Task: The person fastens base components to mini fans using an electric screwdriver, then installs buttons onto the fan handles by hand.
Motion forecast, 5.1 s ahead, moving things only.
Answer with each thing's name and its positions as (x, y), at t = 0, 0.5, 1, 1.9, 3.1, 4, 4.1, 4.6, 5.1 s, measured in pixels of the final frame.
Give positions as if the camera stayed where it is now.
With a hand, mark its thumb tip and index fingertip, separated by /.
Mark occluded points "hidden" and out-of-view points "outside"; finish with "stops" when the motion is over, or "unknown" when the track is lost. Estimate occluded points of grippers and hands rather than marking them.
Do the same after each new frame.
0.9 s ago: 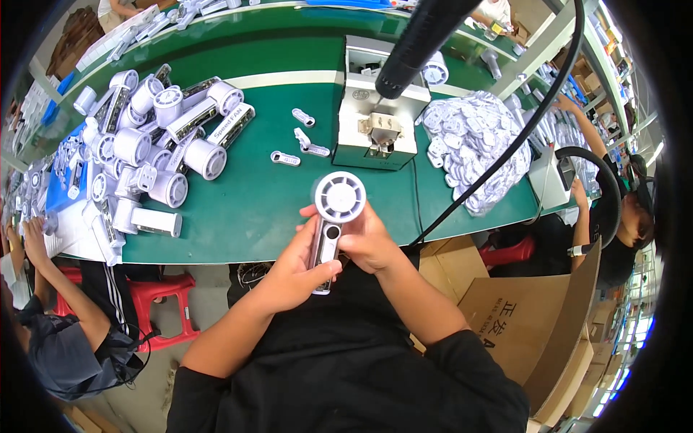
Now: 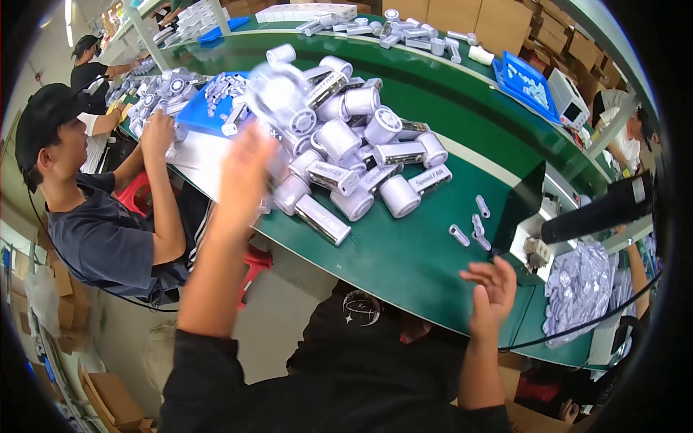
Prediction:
lavender mini fan: (271, 114) (236, 114) stops
lavender mini fan: (415, 187) (415, 187) (415, 187) (417, 228) (445, 258) (463, 286) (463, 288) (465, 294) (461, 300)
small oblong button panel: (459, 235) (459, 235) (459, 235) (463, 276) (457, 277) (451, 304) (451, 306) (452, 308) (450, 315)
left hand: (269, 134)/(279, 137) (214, 116)/(203, 118) (315, 95)/(316, 87) (401, 222)/(386, 195) (449, 295)/(440, 270) (446, 316)/(451, 290) (443, 314)/(449, 290) (442, 319)/(452, 299) (443, 334)/(450, 306)
right hand: (476, 289)/(494, 255) (469, 283)/(474, 273) (453, 267)/(461, 241) (465, 288)/(465, 278) (451, 283)/(464, 274) (458, 292)/(472, 258) (460, 296)/(476, 259) (459, 300)/(477, 259) (452, 315)/(475, 263)

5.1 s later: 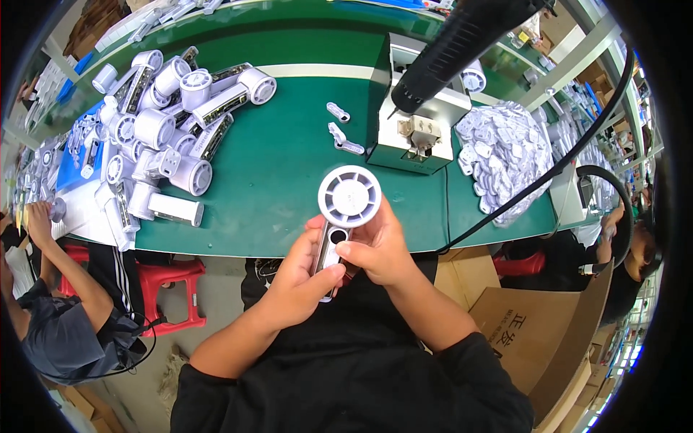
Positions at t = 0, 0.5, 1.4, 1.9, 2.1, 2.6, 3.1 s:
lavender mini fan: (340, 224) (280, 205) hidden hidden hidden hidden hidden
lavender mini fan: (235, 96) (235, 96) (235, 96) (235, 94) (238, 94) (230, 59) (299, 173)
small oblong button panel: (335, 247) (274, 241) hidden hidden hidden hidden hidden
small oblong button panel: (351, 147) (351, 147) hidden hidden hidden hidden (364, 209)
small oblong button panel: (337, 133) (337, 133) (337, 133) (313, 128) (317, 128) (311, 129) (348, 146)
left hand: (340, 270)/(339, 234) (276, 257)/(271, 209) (81, 132)/(73, 135) (230, 131)/(222, 110) (230, 124)/(223, 105) (239, 88)/(220, 83) (326, 208)/(308, 177)
right hand: (336, 245)/(346, 176) (262, 230)/(278, 158) (323, 176)/(332, 144) (313, 157)/(306, 129) (317, 153)/(310, 130) (324, 138)/(320, 124) (357, 218)/(358, 193)

